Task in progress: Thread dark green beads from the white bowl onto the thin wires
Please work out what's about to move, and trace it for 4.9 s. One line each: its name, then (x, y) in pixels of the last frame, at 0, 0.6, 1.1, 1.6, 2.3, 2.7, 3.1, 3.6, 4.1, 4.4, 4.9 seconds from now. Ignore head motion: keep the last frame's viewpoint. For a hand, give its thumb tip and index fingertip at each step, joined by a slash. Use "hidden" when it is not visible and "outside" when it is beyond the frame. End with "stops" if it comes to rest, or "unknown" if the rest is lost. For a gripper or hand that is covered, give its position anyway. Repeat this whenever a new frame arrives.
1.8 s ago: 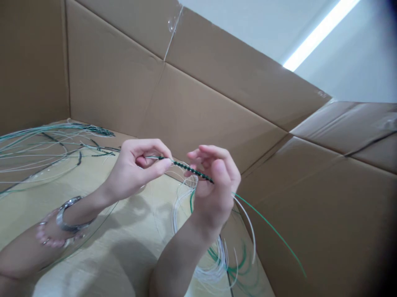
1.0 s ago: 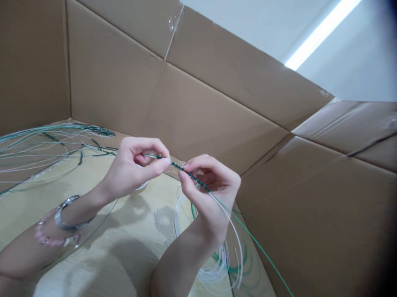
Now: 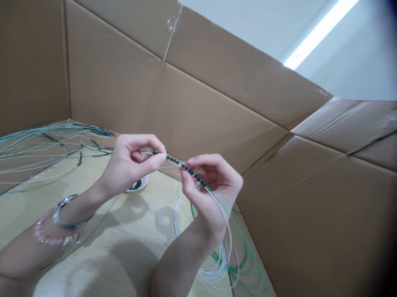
beaded green and white wire pair: (184, 167) (183, 166) (183, 166) (181, 166) (185, 151) (189, 150) (187, 149) (186, 157) (180, 157) (184, 167) (178, 153)
left hand: (164, 156)/(161, 162) (162, 153)/(160, 161) (161, 153)/(159, 159) (160, 152)/(159, 159) (157, 145)/(155, 160) (165, 154)/(156, 169) (170, 164)/(164, 176) (171, 166)/(162, 179) (168, 161)/(161, 175) (171, 162)/(167, 181) (160, 150)/(150, 164)
right hand: (180, 171)/(187, 165) (184, 173)/(191, 172) (185, 173)/(192, 175) (182, 173)/(190, 177) (234, 166)/(236, 168) (237, 153)/(227, 147) (214, 149)/(212, 147) (210, 148)/(209, 148) (199, 148)/(199, 142) (203, 147)/(202, 143) (201, 152)/(199, 148)

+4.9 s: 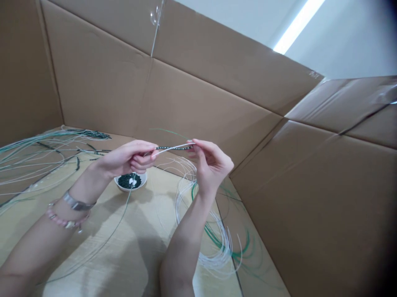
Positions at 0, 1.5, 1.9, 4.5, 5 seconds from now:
beaded green and white wire pair: (174, 148) (176, 162) (176, 168) (74, 133) (74, 133)
left hand: (156, 147)/(148, 162) (166, 166)/(160, 173) (167, 170)/(156, 182) unknown
right hand: (196, 145)/(194, 141) (175, 165)/(185, 149) (178, 168)/(195, 141) (116, 138)/(119, 135) (216, 201)/(215, 197)

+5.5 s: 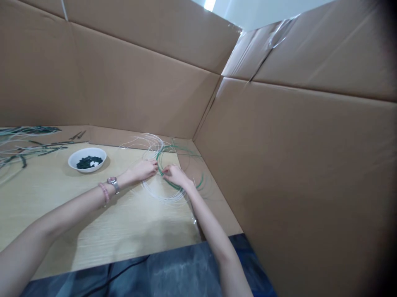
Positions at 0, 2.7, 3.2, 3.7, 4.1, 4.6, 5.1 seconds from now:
thin white wire: hidden (207, 62) (200, 58) (210, 103) (205, 110) (193, 124) (167, 136)
left hand: (159, 174)/(161, 170) (126, 95)/(129, 92) (171, 137)/(171, 134) (173, 145)/(174, 145) (170, 89)/(163, 94) (146, 74)/(130, 74) (118, 68)/(117, 92)

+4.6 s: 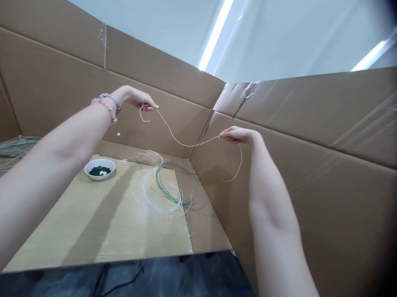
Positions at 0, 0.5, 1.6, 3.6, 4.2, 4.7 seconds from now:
thin white wire: (189, 146) (170, 153) (119, 92) (135, 73) (126, 83) (130, 152)
thin green wire: hidden hidden (120, 92) (136, 72) (127, 83) (132, 151)
left hand: (159, 111)/(148, 110) (141, 105)/(136, 119) (106, 76)/(117, 79) (84, 63)/(97, 83) (92, 87)/(92, 68) (113, 156)/(112, 170)
right hand: (217, 133)/(219, 137) (204, 98)/(208, 105) (114, 114)/(117, 129) (151, 84)/(167, 93) (154, 92)/(152, 98) (154, 132)/(151, 142)

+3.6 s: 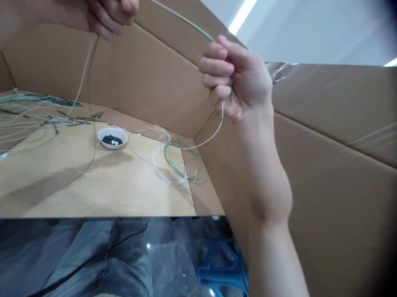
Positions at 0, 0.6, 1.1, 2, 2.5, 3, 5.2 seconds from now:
thin white wire: (186, 21) (182, 34) (159, 125) (149, 94) (141, 94) (142, 97) (145, 100)
thin green wire: (187, 20) (184, 34) (161, 124) (150, 95) (142, 95) (143, 97) (149, 142)
left hand: outside/(123, 30) (141, 32)/(137, 2) (146, 128)/(141, 142) (126, 81)/(127, 83) (133, 81)/(135, 84) (142, 92)/(143, 94) unknown
right hand: (221, 40)/(228, 58) (209, 54)/(218, 60) (183, 106)/(179, 117) (154, 98)/(150, 105) (146, 99)/(143, 105) (145, 100)/(144, 108) (147, 99)/(146, 105)

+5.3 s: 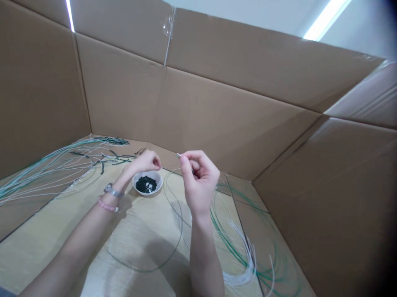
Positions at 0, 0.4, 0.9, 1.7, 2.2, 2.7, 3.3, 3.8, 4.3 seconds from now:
thin white wire: (181, 157) (192, 169) (186, 181) (187, 178) (184, 176) (188, 176) (187, 179) (188, 180) (185, 174)
thin green wire: (181, 235) (183, 236) (182, 248) (179, 247) (180, 246) (180, 243) (180, 242) (181, 240) (178, 240)
dark green bead: hidden (175, 163) (178, 174) (180, 176) (180, 174) (183, 173) (184, 178) (187, 179) hidden
right hand: (183, 156)/(180, 162) (195, 173)/(194, 171) (188, 183)/(187, 183) (187, 183)/(183, 184) (188, 178)/(184, 179) (192, 180)/(187, 179) (193, 184)/(185, 186) (191, 181)/(188, 182) (177, 184)/(180, 163)

